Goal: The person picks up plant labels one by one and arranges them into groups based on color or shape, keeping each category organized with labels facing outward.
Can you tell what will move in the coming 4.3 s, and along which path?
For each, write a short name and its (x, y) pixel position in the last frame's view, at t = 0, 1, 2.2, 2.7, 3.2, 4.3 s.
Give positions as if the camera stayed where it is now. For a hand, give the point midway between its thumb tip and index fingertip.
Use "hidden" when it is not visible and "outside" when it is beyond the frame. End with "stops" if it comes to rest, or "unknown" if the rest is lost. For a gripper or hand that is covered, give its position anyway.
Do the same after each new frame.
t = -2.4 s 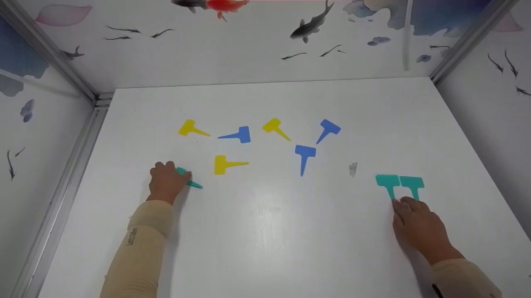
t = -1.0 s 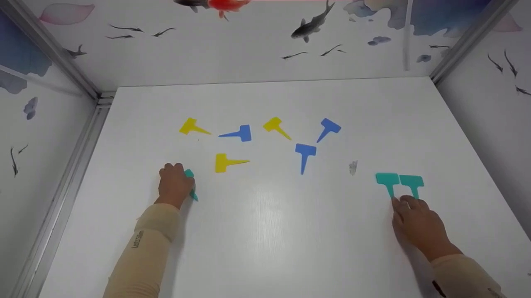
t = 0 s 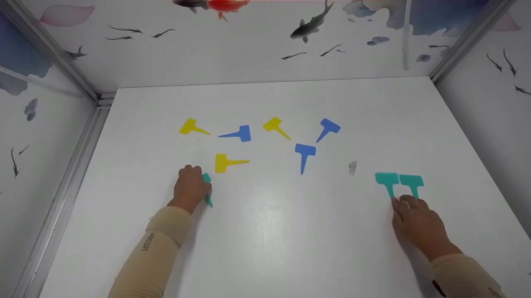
teal plant label: (206, 184) (227, 187) (259, 183) (275, 184) (287, 186) (309, 189)
left hand: (208, 181) (231, 184) (264, 181) (279, 180) (291, 183) (311, 185)

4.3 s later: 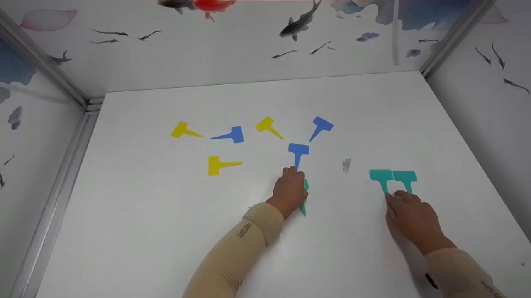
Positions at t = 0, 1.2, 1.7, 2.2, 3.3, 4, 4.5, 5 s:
teal plant label: (304, 189) (314, 184) (319, 180) (320, 179) (316, 180) stops
left hand: (305, 185) (317, 180) (321, 177) (322, 174) (301, 165) (287, 169) (282, 172) (281, 177)
right hand: (390, 202) (391, 203) (391, 203) (392, 202) (362, 191) (331, 182) (318, 178) (317, 178)

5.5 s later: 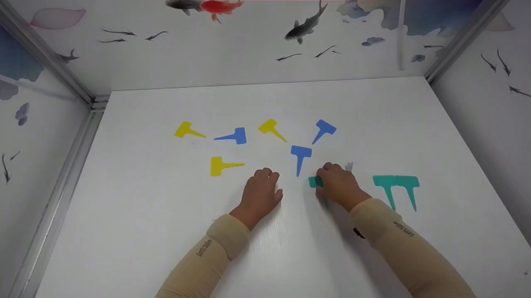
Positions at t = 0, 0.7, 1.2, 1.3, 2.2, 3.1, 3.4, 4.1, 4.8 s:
teal plant label: (319, 185) (326, 185) (335, 185) (336, 185) (352, 184) (355, 185) (355, 185) (355, 185) (360, 185)
right hand: (321, 182) (328, 183) (337, 183) (339, 183) (354, 182) (361, 195) (361, 200) (361, 203) (366, 203)

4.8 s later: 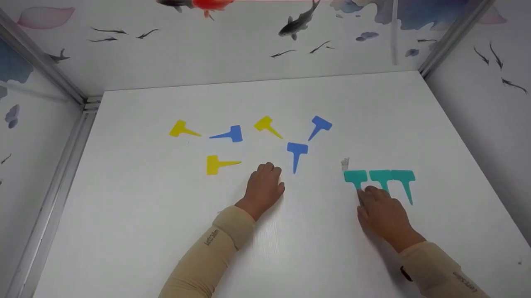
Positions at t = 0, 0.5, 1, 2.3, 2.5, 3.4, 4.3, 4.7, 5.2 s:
blue plant label: (297, 153) (297, 153) (297, 153) (298, 154) (298, 154) (295, 165) (298, 175) (305, 178) (311, 181)
left hand: (284, 177) (287, 163) (295, 155) (301, 153) (301, 153) (297, 162) (302, 170) (307, 173) (314, 176)

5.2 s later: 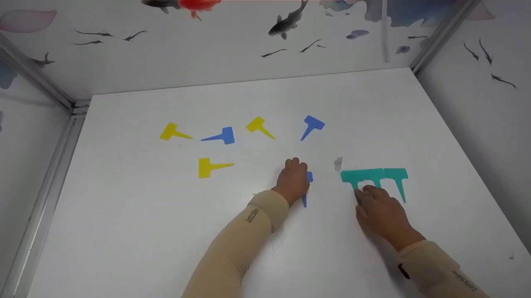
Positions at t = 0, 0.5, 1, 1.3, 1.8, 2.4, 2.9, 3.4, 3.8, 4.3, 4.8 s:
blue plant label: (304, 182) (309, 184) (313, 184) (316, 185) (319, 184) (323, 183) (329, 183) stops
left hand: (307, 177) (312, 178) (316, 178) (318, 179) (321, 177) (326, 176) (332, 175) (334, 175) (336, 175) (327, 167) (310, 158)
right hand: (360, 198) (361, 198) (361, 198) (360, 198) (359, 197) (359, 196) (360, 197) (361, 198) (360, 198) (352, 197) (344, 199)

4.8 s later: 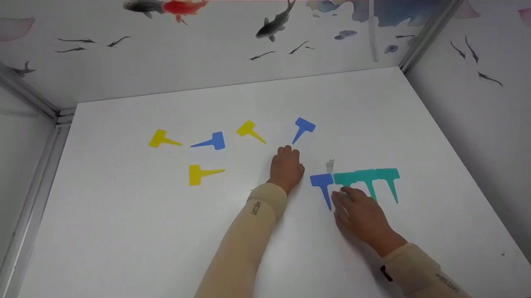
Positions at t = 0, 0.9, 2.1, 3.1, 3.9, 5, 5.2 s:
blue plant label: (303, 128) (303, 128) (303, 127) (303, 127) (303, 127) (294, 146) (293, 150)
left hand: (302, 161) (299, 146) (305, 139) (302, 141) (304, 139) (298, 160) (298, 165)

